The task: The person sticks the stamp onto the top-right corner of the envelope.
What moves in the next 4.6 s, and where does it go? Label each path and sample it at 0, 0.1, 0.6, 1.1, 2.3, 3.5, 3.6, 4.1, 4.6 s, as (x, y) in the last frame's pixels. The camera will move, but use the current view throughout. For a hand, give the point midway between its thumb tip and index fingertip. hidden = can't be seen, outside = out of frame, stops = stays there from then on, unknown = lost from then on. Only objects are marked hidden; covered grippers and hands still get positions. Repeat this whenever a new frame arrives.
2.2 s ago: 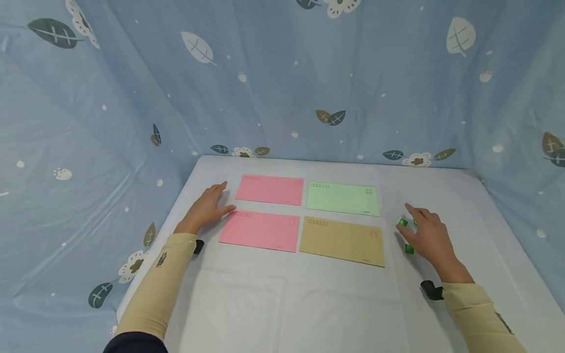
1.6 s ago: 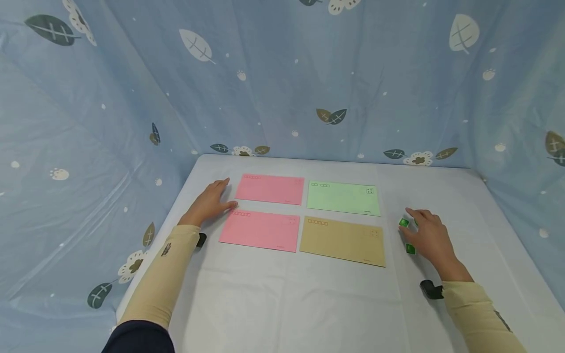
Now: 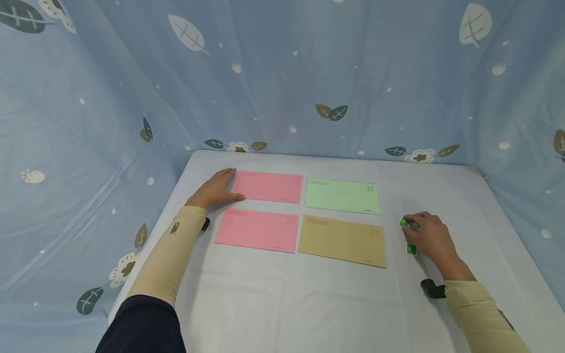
green postage stamp: (404, 223) (404, 223) (404, 223) (405, 223) (402, 215) (389, 207) (388, 206) (382, 202) (374, 199)
right hand: (406, 226) (406, 226) (405, 227) (405, 226) (406, 216) (392, 207) (391, 207) (385, 202) (375, 199)

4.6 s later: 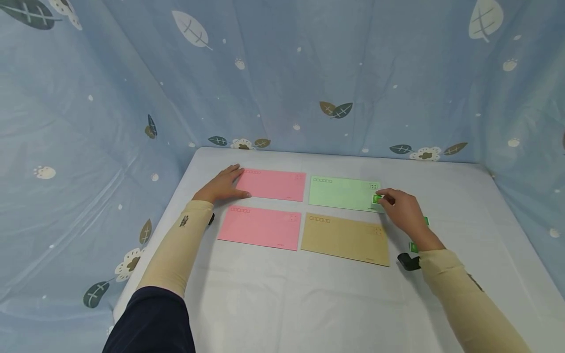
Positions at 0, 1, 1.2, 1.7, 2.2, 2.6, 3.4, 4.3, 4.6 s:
green postage stamp: (378, 198) (364, 196) (361, 196) (352, 193) (345, 189) (338, 187) (327, 186) (315, 185) (311, 184)
right hand: (379, 198) (365, 195) (362, 194) (353, 191) (346, 188) (338, 185) (327, 184) (315, 184) (311, 183)

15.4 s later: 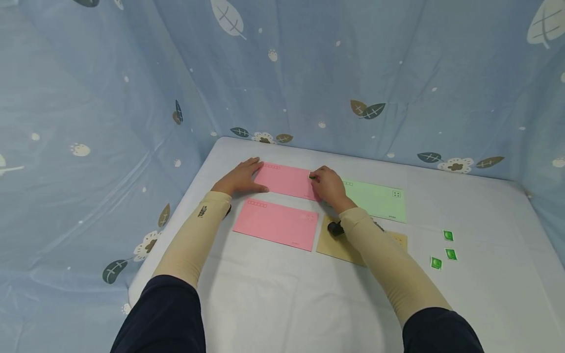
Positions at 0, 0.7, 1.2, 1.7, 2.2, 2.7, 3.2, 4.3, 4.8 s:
right hand: (309, 179) (309, 179) (310, 178) (310, 178) (310, 178) (310, 179) (311, 179) (314, 175) (320, 173)

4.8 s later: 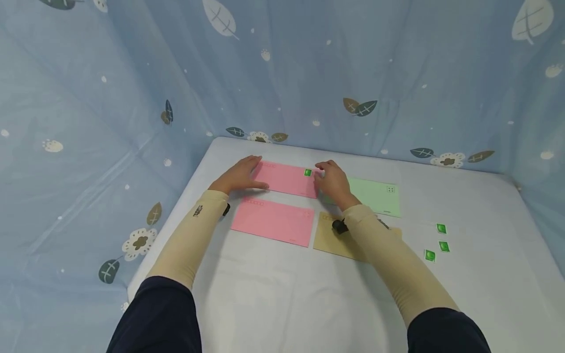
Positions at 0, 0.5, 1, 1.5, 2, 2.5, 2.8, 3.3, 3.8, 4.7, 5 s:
right hand: (314, 170) (321, 170) (329, 171) (335, 173) (340, 176) (348, 179) (352, 180) (358, 180) (364, 181) (378, 184) (383, 185)

